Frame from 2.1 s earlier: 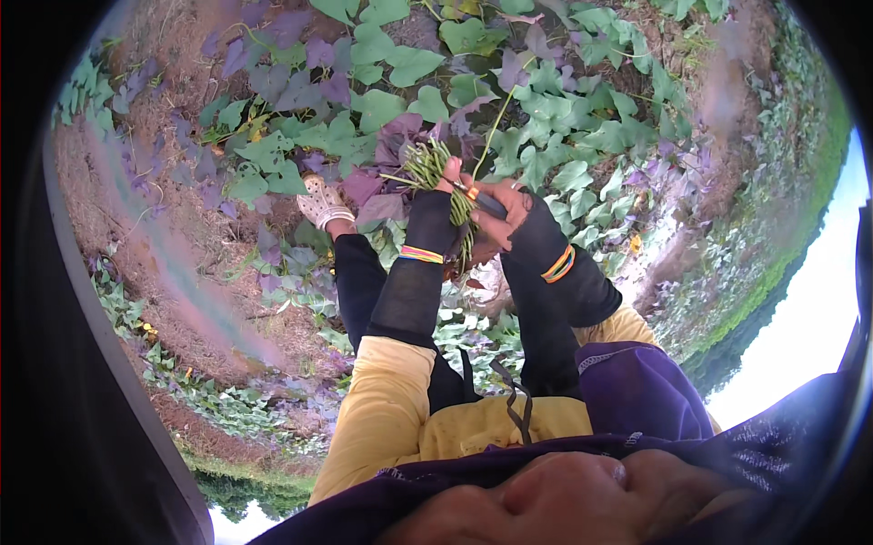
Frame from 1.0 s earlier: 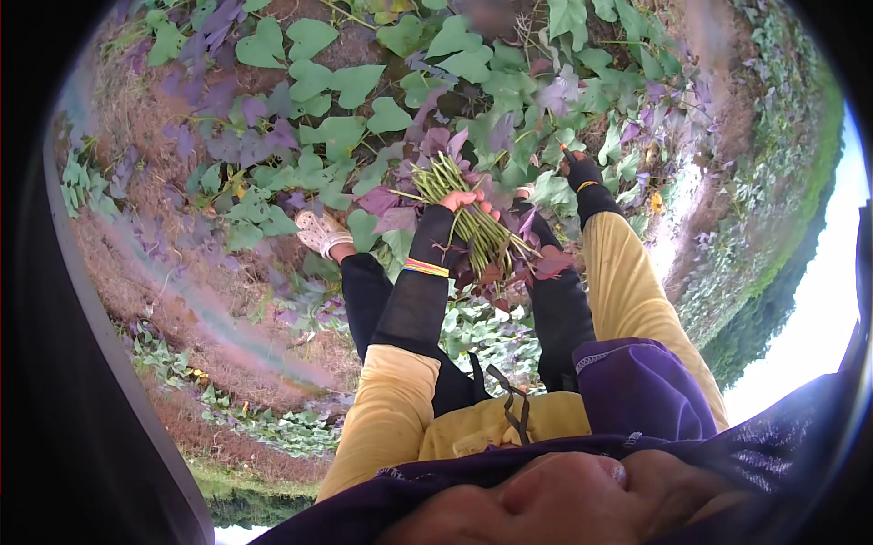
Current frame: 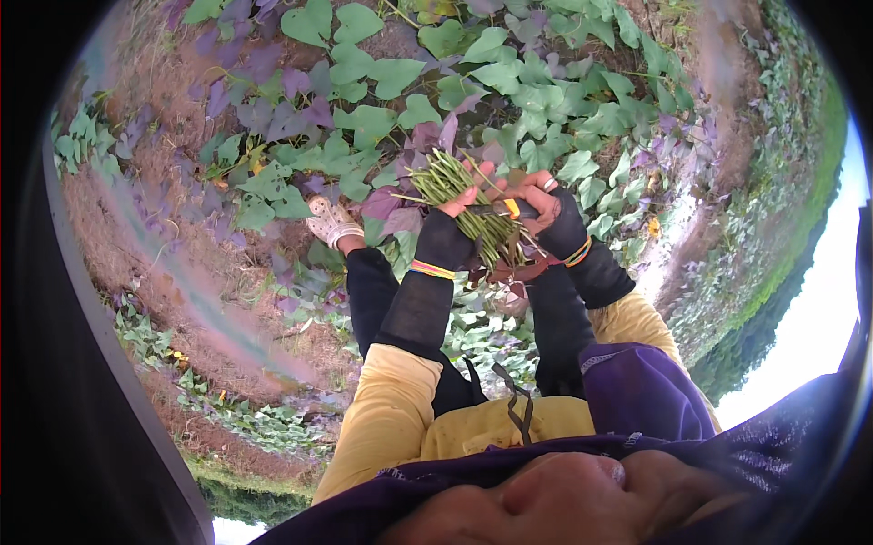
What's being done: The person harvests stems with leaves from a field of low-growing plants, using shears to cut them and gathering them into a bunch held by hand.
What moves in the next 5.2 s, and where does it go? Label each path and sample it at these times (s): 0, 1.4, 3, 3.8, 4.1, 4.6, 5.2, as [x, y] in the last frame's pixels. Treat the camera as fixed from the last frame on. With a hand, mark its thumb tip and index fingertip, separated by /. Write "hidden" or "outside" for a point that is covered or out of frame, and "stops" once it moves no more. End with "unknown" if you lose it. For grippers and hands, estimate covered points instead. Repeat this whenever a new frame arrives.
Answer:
bunch of stems with purple leaves: [464, 202] [470, 180] [501, 263] [609, 225] [641, 253] [492, 286] [217, 295]
black and orange shears: [505, 208] [579, 48] [590, 199] [632, 245] [677, 206] [511, 138] [196, 185]
left hand: [467, 188]/[471, 164] [479, 169]/[479, 158] [518, 269]/[517, 255] [621, 225]/[615, 209] [653, 257]/[650, 236] [506, 293]/[516, 242] [204, 284]/[206, 270]
right hand: [514, 217]/[509, 196] [578, 66]/[586, 60] [569, 207]/[566, 198] [625, 255]/[628, 238] [664, 226]/[661, 217] [493, 202]/[491, 190] [201, 211]/[210, 199]

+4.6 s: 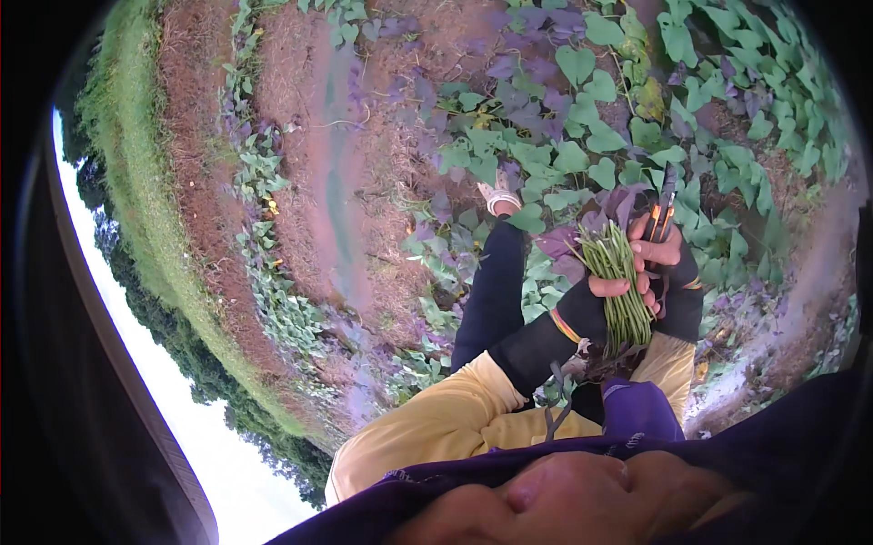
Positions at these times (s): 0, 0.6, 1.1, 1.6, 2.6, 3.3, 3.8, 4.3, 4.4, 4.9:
bunch of stems with purple leaves: [614, 279] [417, 179] [413, 182] [410, 183] [421, 133] [498, 137] [573, 111] [621, 76] [608, 80] [563, 119]
black and orange shears: [660, 218] [445, 106] [424, 87] [389, 95] [405, 44] [512, 47] [625, 111] [627, 64] [611, 59] [757, 96]
left hand: [620, 285]/[637, 266] [414, 165]/[418, 159] [413, 166]/[418, 166] [409, 167]/[414, 166] [438, 123]/[431, 115] [522, 136]/[522, 132] [579, 101]/[577, 87] [606, 72]/[624, 61] [593, 72]/[606, 60] [559, 105]/[559, 96]
right hand: [634, 244]/[635, 239] [437, 123]/[446, 122] [429, 100]/[436, 96] [390, 108]/[392, 108] [405, 42]/[400, 35] [503, 70]/[510, 69] [634, 127]/[612, 103] [614, 74]/[613, 89] [605, 73]/[608, 87] [745, 112]/[751, 103]

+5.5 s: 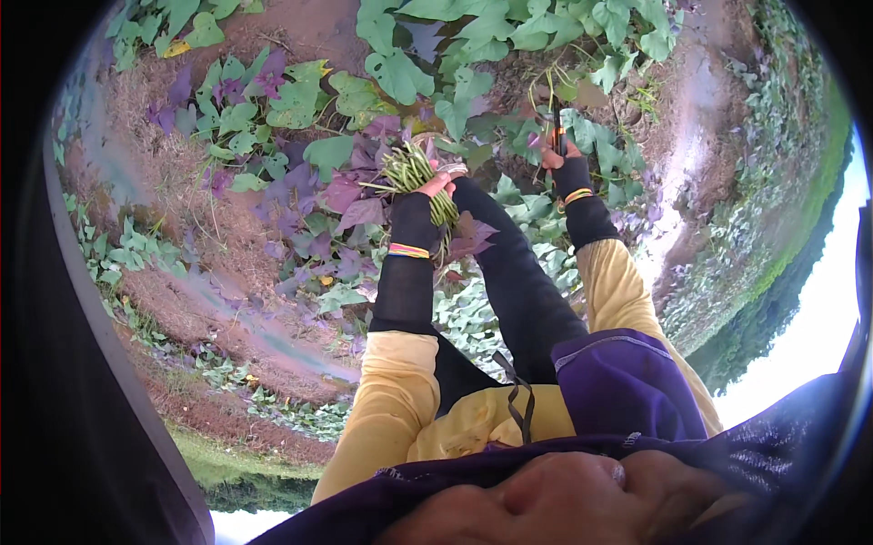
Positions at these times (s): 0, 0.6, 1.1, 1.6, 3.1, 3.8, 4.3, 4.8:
bunch of stems with purple leaves: [416, 180] [468, 214] [371, 272] [257, 296] outside outside outside outside
black and orange shears: [558, 129] [497, 152] [334, 173] [242, 200] outside [470, 24] outside outside
left hand: [440, 181]/[437, 169] [508, 225]/[510, 199] [362, 262]/[359, 241] [241, 292]/[239, 284] outside outside outside outside
right hand: [543, 149]/[546, 144] [486, 183]/[494, 170] [341, 208]/[342, 191] [256, 224]/[254, 206] outside [459, 30]/[471, 31] outside outside

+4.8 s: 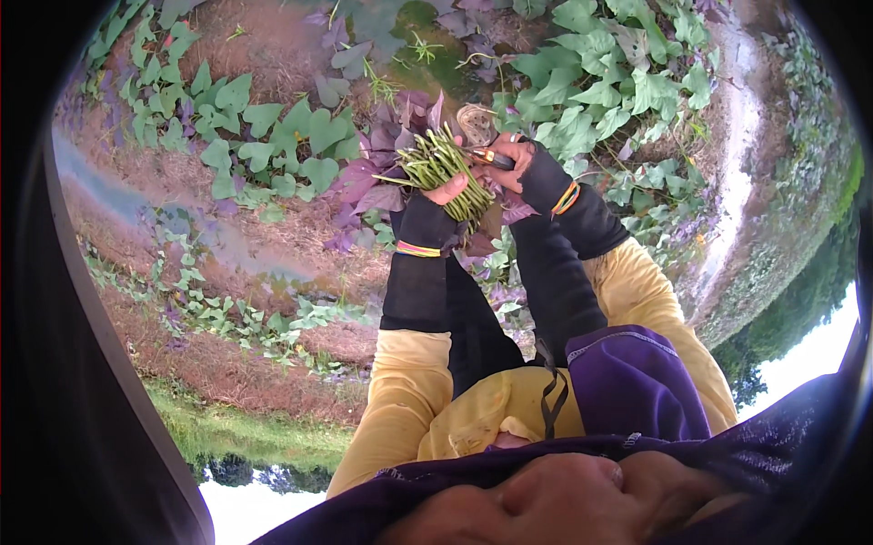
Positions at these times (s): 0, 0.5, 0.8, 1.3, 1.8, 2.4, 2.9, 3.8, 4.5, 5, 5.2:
bunch of stems with purple leaves: [443, 174] [451, 186] [459, 197] [479, 228] [427, 206] [450, 130] [453, 163] [456, 169] [461, 209] [429, 217] [434, 194]
black and orange shears: [488, 158] [499, 133] [502, 119] [455, 147] [485, 127] [481, 194] [459, 85] [475, 224] [545, 114] [545, 47] [476, 140]
left hand: [460, 177]/[459, 141] [466, 184]/[465, 152] [464, 193]/[469, 157] [464, 232]/[500, 186] [414, 199]/[415, 172] [480, 142]/[480, 123] [468, 161]/[476, 138] [481, 192]/[490, 174] [459, 219]/[471, 191] [424, 200]/[430, 182] [431, 184]/[433, 157]
right hand: [488, 175]/[478, 156] [485, 156]/[487, 150] [479, 143]/[484, 138] [465, 174]/[452, 163] [485, 136]/[482, 127] [483, 206]/[473, 185] [466, 109]/[469, 95] [488, 233]/[483, 219] [527, 113]/[521, 115] [529, 68]/[526, 53] [491, 148]/[475, 128]

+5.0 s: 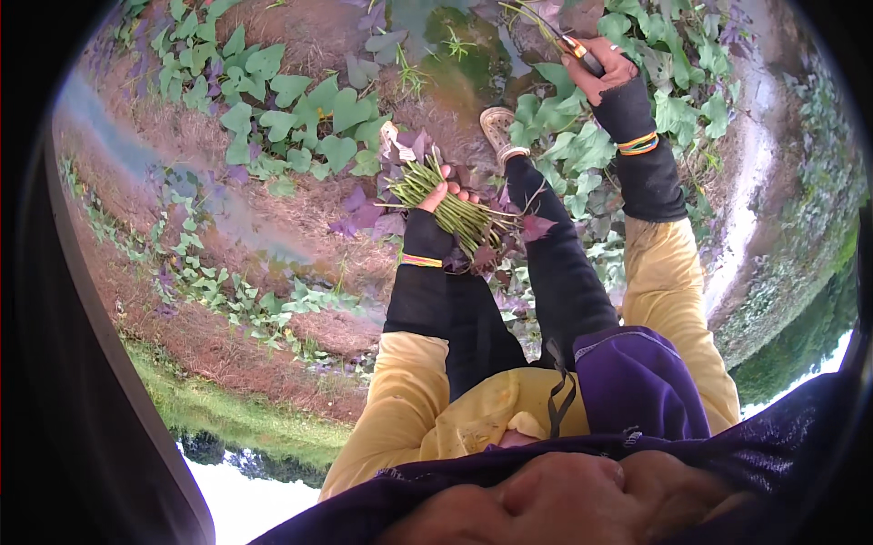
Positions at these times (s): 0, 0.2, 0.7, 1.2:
bunch of stems with purple leaves: [443, 204] [453, 179] [476, 178] [499, 203]
black and orange shears: [578, 52] [502, 130] [519, 159] [477, 118]
left hand: [441, 186]/[449, 170] [452, 168]/[456, 143] [484, 175]/[488, 146] [508, 214]/[526, 166]
right hand: [561, 69]/[559, 56] [515, 140]/[503, 119] [516, 174]/[513, 162] [484, 167]/[493, 148]

